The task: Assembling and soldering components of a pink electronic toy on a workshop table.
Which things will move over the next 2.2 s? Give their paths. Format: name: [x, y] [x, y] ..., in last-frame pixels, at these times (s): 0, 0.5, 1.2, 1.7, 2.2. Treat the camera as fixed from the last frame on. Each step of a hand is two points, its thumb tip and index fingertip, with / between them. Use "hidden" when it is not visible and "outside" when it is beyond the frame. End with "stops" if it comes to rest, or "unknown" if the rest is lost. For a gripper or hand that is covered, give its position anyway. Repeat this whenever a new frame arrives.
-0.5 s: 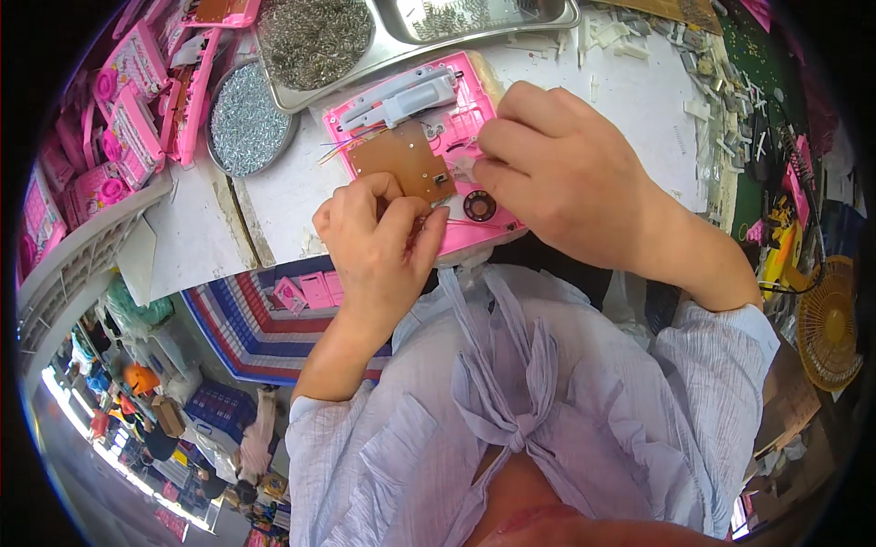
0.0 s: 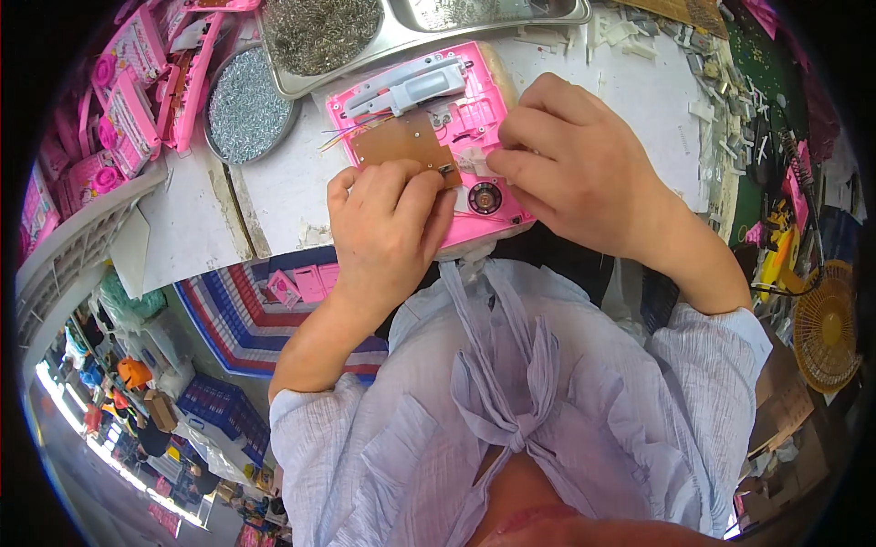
left hand: [443, 196]/[437, 184] [436, 196]/[432, 187] [431, 191]/[429, 187] [423, 195]/[429, 188] [409, 222]/[397, 213]
right hand: [524, 177]/[499, 158] [518, 192]/[504, 172] [510, 171]/[494, 147] [495, 177]/[480, 155] [513, 193]/[509, 166]

